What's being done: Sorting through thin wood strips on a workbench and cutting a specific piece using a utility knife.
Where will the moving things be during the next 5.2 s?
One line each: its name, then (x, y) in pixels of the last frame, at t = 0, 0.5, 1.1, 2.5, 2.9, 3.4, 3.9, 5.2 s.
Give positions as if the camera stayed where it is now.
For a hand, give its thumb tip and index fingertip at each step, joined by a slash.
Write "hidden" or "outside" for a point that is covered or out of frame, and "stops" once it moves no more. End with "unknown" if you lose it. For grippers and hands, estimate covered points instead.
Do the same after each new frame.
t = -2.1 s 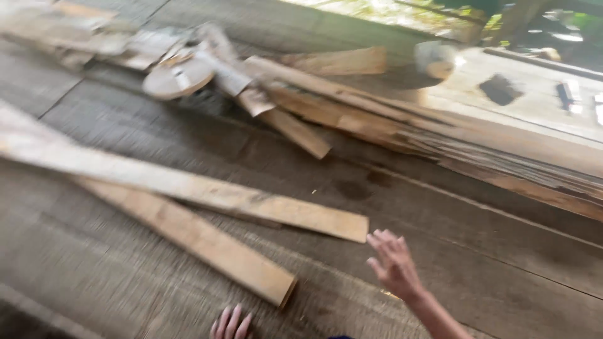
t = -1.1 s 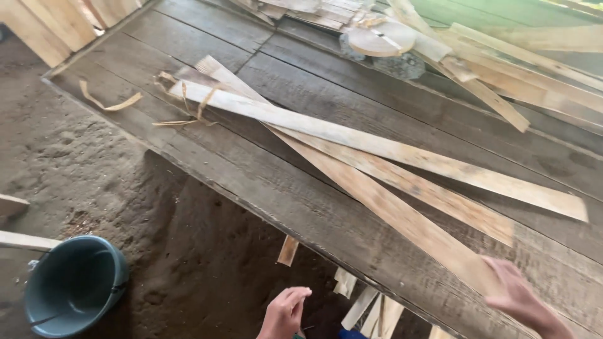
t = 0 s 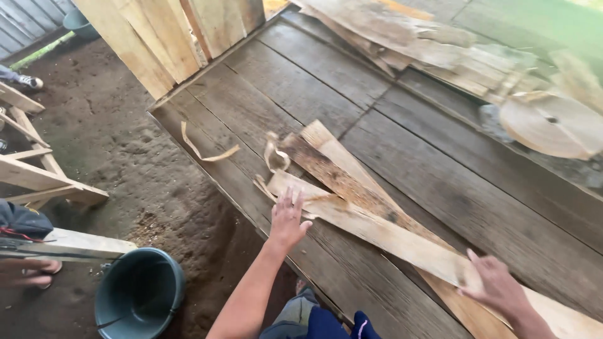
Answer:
pale wood strip: (443, 264) (430, 275) (416, 290) (388, 272) (367, 255) (365, 264) (352, 283) (377, 323)
tangled paper tape scrap: (275, 155) (284, 153) (269, 154) (349, 113) stops
short paper tape scrap: (316, 200) (316, 200) (316, 200) (276, 218) (315, 203) (394, 192) stops
left hand: (310, 224)/(303, 190) (247, 155)/(256, 157) (263, 151)/(262, 153) (271, 227)/(285, 221) (324, 163)/(340, 160) (316, 222)/(346, 205) (310, 229)/(335, 219) (332, 256)/(333, 245)
right hand: (457, 293)/(468, 250) (460, 306)/(474, 267) (434, 304)/(446, 268) (389, 275)/(404, 235) (368, 260)/(380, 224) (360, 254)/(370, 220) (383, 296)/(385, 289) (432, 289)/(440, 271)

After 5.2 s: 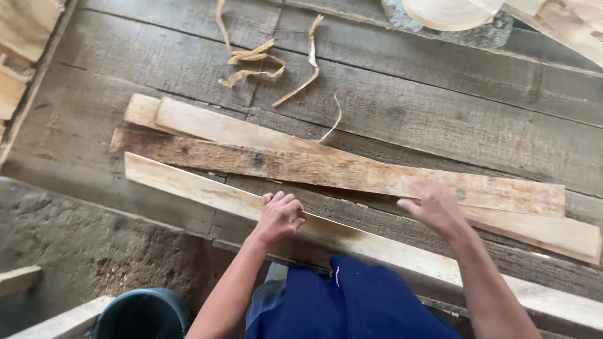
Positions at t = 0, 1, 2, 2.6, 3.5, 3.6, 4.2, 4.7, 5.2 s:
pale wood strip: (367, 246) (359, 222) stops
red utility knife: hidden outside outside outside outside outside (367, 249) (377, 204) (403, 123)
plastic cup with yellow sponge: hidden outside outside outside (474, 301) (458, 276) (422, 136) (449, 105) (449, 105)
left hand: (304, 223)/(300, 213) (494, 322)/(498, 304) outside outside outside outside (362, 267)/(357, 262) (370, 215)/(361, 210) (330, 191)/(322, 178)
right hand: (403, 206)/(404, 186) outside outside outside outside (475, 325)/(474, 319) (439, 165)/(432, 160) (400, 217)/(378, 188) (413, 142)/(420, 119)

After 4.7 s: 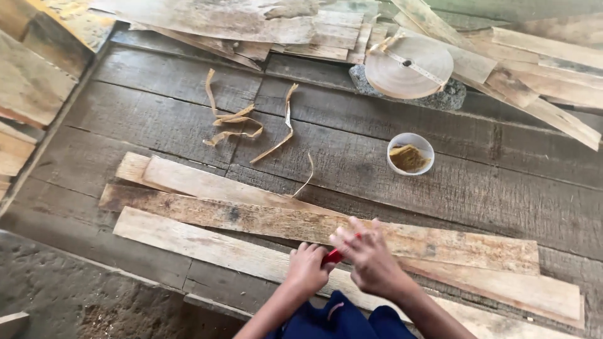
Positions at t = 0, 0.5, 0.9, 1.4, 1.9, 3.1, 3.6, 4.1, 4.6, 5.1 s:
dark-stained wood strip: (316, 227) (316, 227) (316, 227) (324, 221) (304, 218) (271, 253) (191, 263) (187, 258) (174, 263) (173, 269)
red utility knife: (334, 254) (369, 172) (377, 171) stops
left hand: (334, 265)/(326, 259) (292, 240)/(286, 227) (272, 286)/(270, 290) (273, 270)/(269, 266) (252, 247)/(251, 239) (209, 257)/(190, 260) (141, 258)/(137, 241) (110, 250)/(112, 236) (105, 247)/(100, 229) (113, 244)/(102, 232)
right hand: (358, 268)/(333, 239) (379, 190)/(384, 168) (356, 256)/(354, 214) (368, 257)/(370, 219) (374, 271)/(372, 234) (354, 281)/(347, 258) (186, 313)/(191, 298) (270, 284)/(261, 263) (255, 289)/(247, 266) (304, 308)/(308, 290)

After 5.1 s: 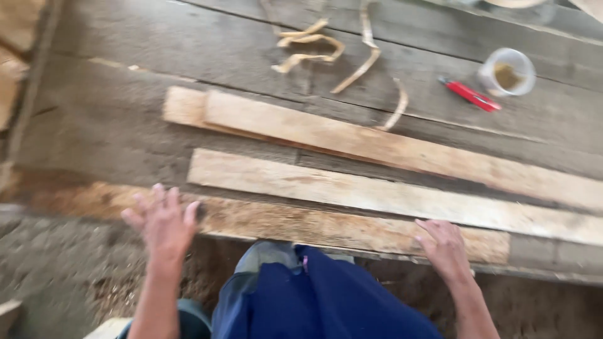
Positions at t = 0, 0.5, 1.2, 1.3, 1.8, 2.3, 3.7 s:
dark-stained wood strip: (273, 222) (289, 223) (246, 220) stops
tan wood strip: (415, 153) (415, 153) (415, 153) (415, 153) (434, 159) (448, 166) (505, 215)
left hand: (195, 205)/(175, 193) (194, 206)/(176, 193) (213, 211)/(179, 192) (215, 215)/(181, 192) (337, 204)/(321, 178) (376, 175)/(344, 170) (374, 178)/(377, 166)
right hand: (418, 237)/(418, 221) (426, 245)/(427, 223) (424, 247)/(426, 224) (435, 243)/(435, 221) (453, 183)/(457, 150) (477, 192)/(485, 161) (560, 236)/(566, 226)

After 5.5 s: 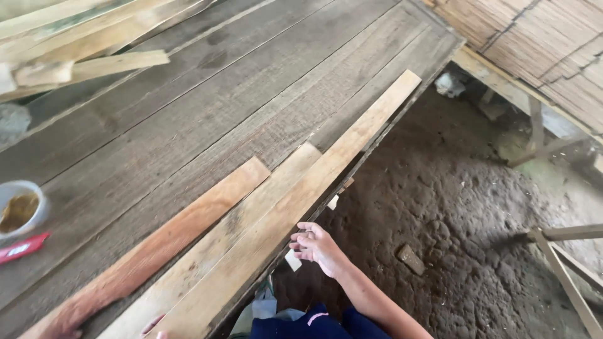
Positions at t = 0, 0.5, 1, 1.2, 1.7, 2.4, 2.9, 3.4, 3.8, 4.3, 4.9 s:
tan wood strip: hidden (335, 167) (352, 158) (360, 145) (381, 119) (379, 121) (381, 118) (381, 123) (391, 109) (385, 116) (372, 131)
right hand: (298, 237)/(300, 226) (347, 170)/(340, 156) (371, 145)/(359, 135) (376, 137)/(358, 124) (385, 129)/(371, 116) (387, 132)/(370, 115) (389, 125)/(373, 113) (390, 126)/(375, 114) (390, 120)/(377, 114) (389, 128)/(374, 117) (364, 142)/(356, 137)

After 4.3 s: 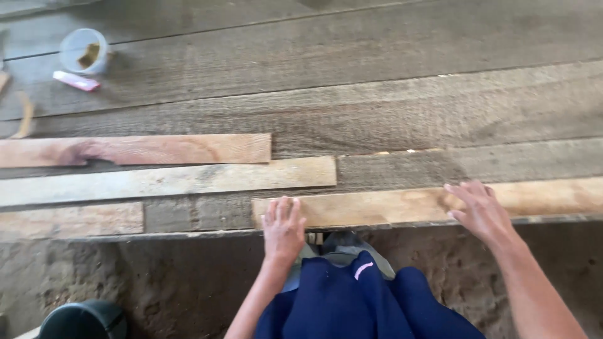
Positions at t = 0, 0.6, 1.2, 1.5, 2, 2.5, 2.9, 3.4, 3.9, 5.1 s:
tan wood strip: (452, 202) (405, 207) (253, 208) (253, 208) hidden hidden hidden hidden hidden hidden
reddish wood strip with knot: (104, 151) (104, 151) (104, 151) (116, 149) (150, 147) (198, 148) stops
long paper tape scrap: hidden (4, 68) (4, 68) (4, 68) (4, 68) (4, 68) (4, 68) (4, 68) outside outside
short paper tape scrap: (25, 115) (25, 115) (25, 115) (25, 115) (25, 115) (25, 115) (25, 115) (1, 120) outside outside
left hand: (303, 220)/(296, 200) (300, 229)/(295, 206) (166, 205)/(168, 196) (106, 193)/(107, 183) (96, 200)/(90, 182) (83, 199)/(83, 190) outside outside outside outside
right hand: (451, 215)/(448, 187) (393, 208)/(396, 193) (239, 164)/(236, 138) (232, 162)/(233, 130) (224, 162)/(227, 134) (153, 155)/(150, 141) (27, 132)/(15, 125) outside outside outside

